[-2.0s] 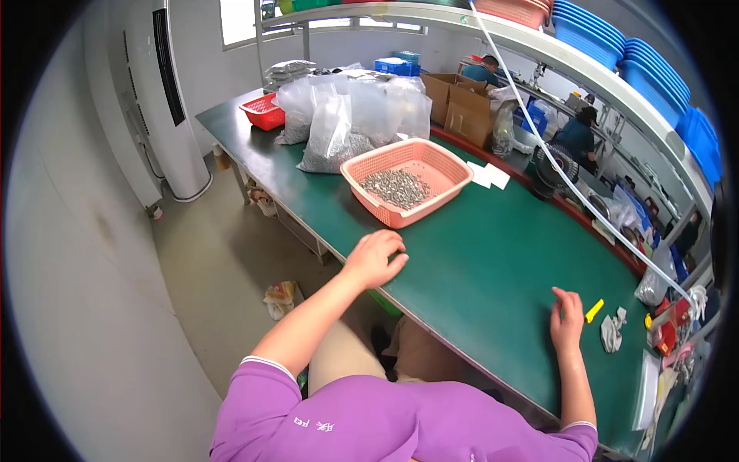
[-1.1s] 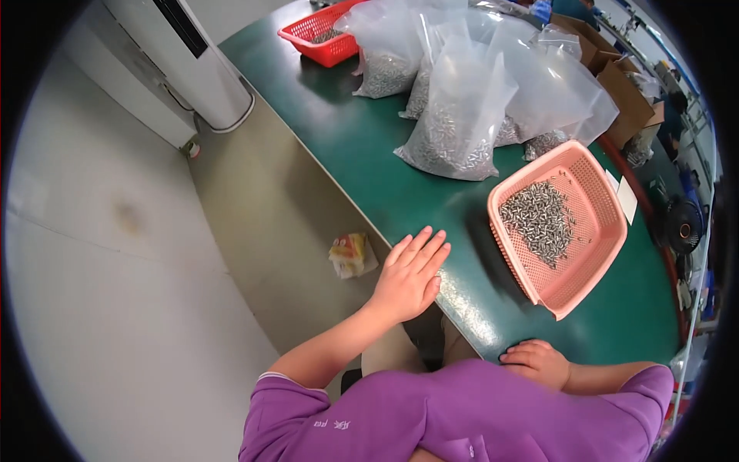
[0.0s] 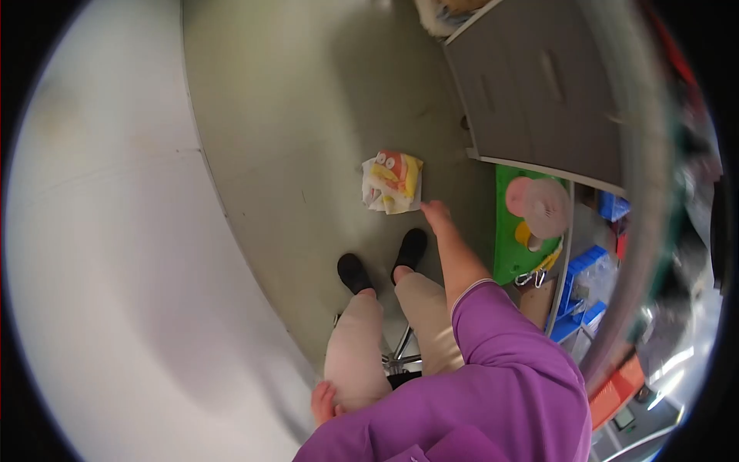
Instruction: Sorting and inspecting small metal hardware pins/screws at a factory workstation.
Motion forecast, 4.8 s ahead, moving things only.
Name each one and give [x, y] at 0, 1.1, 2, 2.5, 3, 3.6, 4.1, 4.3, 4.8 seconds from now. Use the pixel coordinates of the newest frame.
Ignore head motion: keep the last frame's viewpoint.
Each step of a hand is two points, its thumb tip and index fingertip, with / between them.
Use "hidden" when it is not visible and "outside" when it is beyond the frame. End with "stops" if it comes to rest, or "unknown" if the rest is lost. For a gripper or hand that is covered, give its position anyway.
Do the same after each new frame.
yellow and orange printed bag: [391, 182] [297, 162] [276, 115] outside hidden hidden hidden hidden hidden
pink plastic basket: [620, 400] [620, 400] [620, 400] [620, 400] [620, 400] [620, 400] [622, 392] [627, 383] [628, 391]
left hand: [341, 402]/[333, 390] [268, 310]/[274, 303] [279, 135]/[296, 147] [204, 197]/[205, 191] [147, 175]/[148, 172] outside outside/[564, 1] unknown
right hand: [414, 211]/[422, 209] [357, 218]/[366, 204] [293, 61]/[312, 84] [493, 4]/[514, 7] [318, 166]/[315, 164] [526, 381]/[530, 373] [582, 392]/[575, 382] [584, 384]/[578, 378] [617, 344]/[606, 332]

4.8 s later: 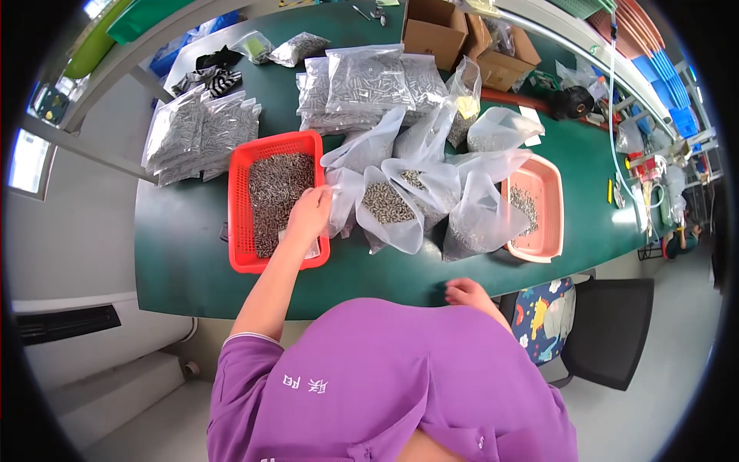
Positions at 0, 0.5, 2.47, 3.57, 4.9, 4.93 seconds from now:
pink plastic basket: [535, 208] [535, 208] [535, 208] [535, 208] [589, 214] [598, 219]
small clear plastic bag of pins: [342, 201] [332, 197] [621, 286] [616, 236] [655, 238] [655, 238]
left hand: [327, 192]/[326, 190] [324, 170]/[320, 177] [588, 246]/[582, 255] [591, 258]/[590, 243] [557, 259]/[545, 240] [564, 264]/[555, 247]
right hand: [450, 289]/[447, 286] [355, 221]/[335, 196] [600, 298]/[614, 305] [609, 238]/[610, 225] [609, 263]/[621, 240] [617, 267]/[627, 244]

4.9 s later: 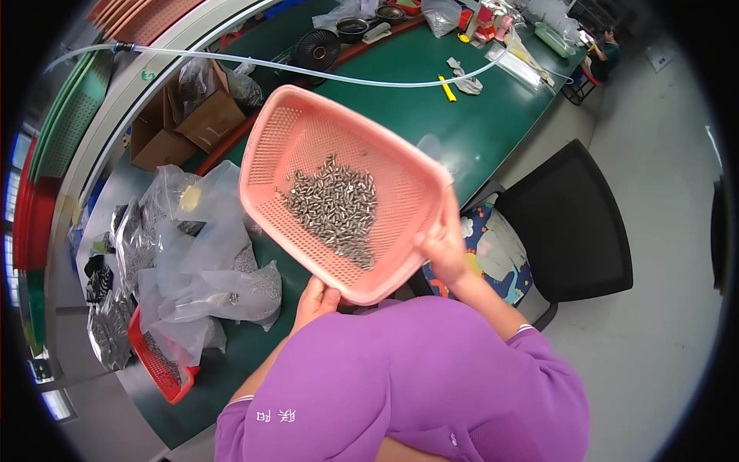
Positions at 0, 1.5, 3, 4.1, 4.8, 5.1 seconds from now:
pink plastic basket: [344, 194] [482, 146] [491, 129] [484, 164] [366, 184] [331, 191]
small clear plastic bag of pins: [431, 148] [406, 198] [402, 179] [279, 232] [258, 239] [239, 244]
left hand: [331, 288]/[327, 263] [398, 190]/[383, 147] [384, 169]/[362, 139] [238, 221]/[242, 219] [261, 238]/[248, 238] [236, 277]/[229, 280]
right hand: [416, 238]/[443, 171] [561, 128]/[565, 89] [564, 191]/[596, 124] [560, 194]/[560, 167] [423, 196]/[424, 181] [380, 220]/[385, 211]

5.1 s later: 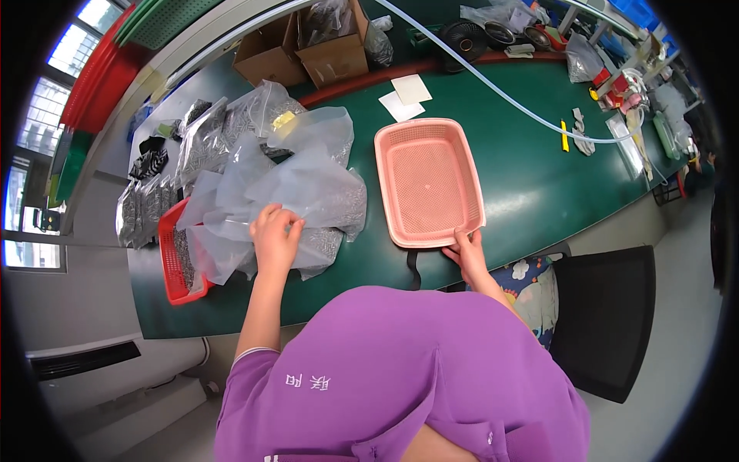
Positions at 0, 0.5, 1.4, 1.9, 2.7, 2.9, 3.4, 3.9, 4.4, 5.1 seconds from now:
pink plastic basket: [428, 182] [420, 180] [420, 180] [428, 206] [438, 227] stops
red plastic basket: [182, 254] [182, 254] [181, 260] [184, 254] [194, 273] stops
left hand: [303, 222]/[294, 222] [323, 250]/[311, 229] [193, 295]/[204, 298] [197, 286]/[200, 287] [199, 309]/[205, 308] [199, 309]/[206, 308] [204, 309]/[207, 307] stops
right hand: [458, 229]/[464, 223] [436, 266]/[432, 268] [440, 236]/[440, 238] [453, 243]/[449, 241] [300, 259]/[307, 239] [296, 227]/[308, 216] [278, 193]/[282, 178] [293, 157]/[297, 137] [224, 206]/[221, 187] [210, 240]/[201, 225]

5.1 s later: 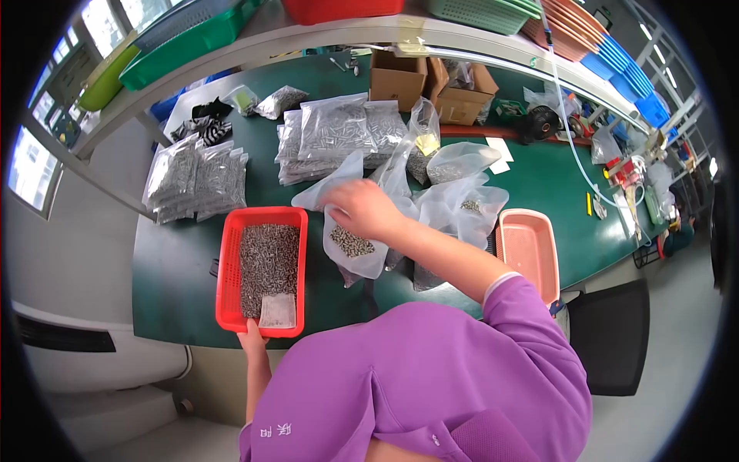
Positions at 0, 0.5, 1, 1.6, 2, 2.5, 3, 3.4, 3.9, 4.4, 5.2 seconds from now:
pink plastic basket: [529, 252] [529, 252] [521, 261] [556, 226] [486, 228] [324, 242] [273, 229] [269, 238] stops
red plastic basket: [263, 271] [258, 265] [257, 265] [257, 264] [265, 254] [235, 296] [226, 303] [221, 309] [226, 363] [334, 365] [527, 282]
left hand: [250, 316]/[248, 311] [245, 313]/[249, 316] [243, 310]/[250, 314] [239, 307]/[242, 307] [230, 294]/[234, 294] [192, 314]/[188, 310] [179, 313]/[180, 317] [183, 318]/[184, 319] [184, 377]/[183, 371] [255, 365]/[253, 354] [494, 268]/[491, 264]
right hand: [345, 225]/[331, 206] [405, 180]/[401, 161] [529, 303]/[533, 307] [541, 280]/[530, 270] [473, 295]/[458, 287] [365, 311]/[349, 314] [299, 263]/[294, 267] [265, 306]/[273, 298] [278, 353]/[279, 345] [405, 376]/[401, 364] [559, 309]/[560, 305]

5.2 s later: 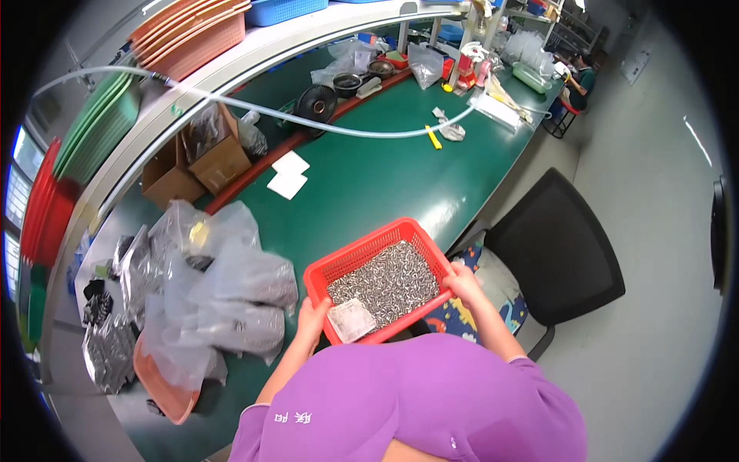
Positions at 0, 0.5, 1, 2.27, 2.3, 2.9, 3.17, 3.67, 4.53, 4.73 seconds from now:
red plastic basket: [380, 284] [386, 204] [377, 170] [407, 154] [406, 154] [400, 152] [400, 152] [398, 155] [399, 144] [397, 145]
left hand: [328, 298]/[328, 292] [341, 212]/[333, 218] [334, 182]/[331, 188] [351, 176]/[358, 181] [350, 175]/[358, 180] [343, 163]/[343, 177] [335, 160]/[330, 167] [327, 166]/[339, 160] [333, 144]/[344, 141] [333, 144]/[347, 140]
right hand: [445, 282]/[445, 276] [445, 199]/[446, 198] [429, 161]/[430, 158] [446, 121]/[447, 129] [445, 120]/[447, 128] [439, 113]/[431, 119] [437, 110]/[420, 120] [422, 114]/[419, 122] [425, 106]/[424, 113] [427, 105]/[417, 112]

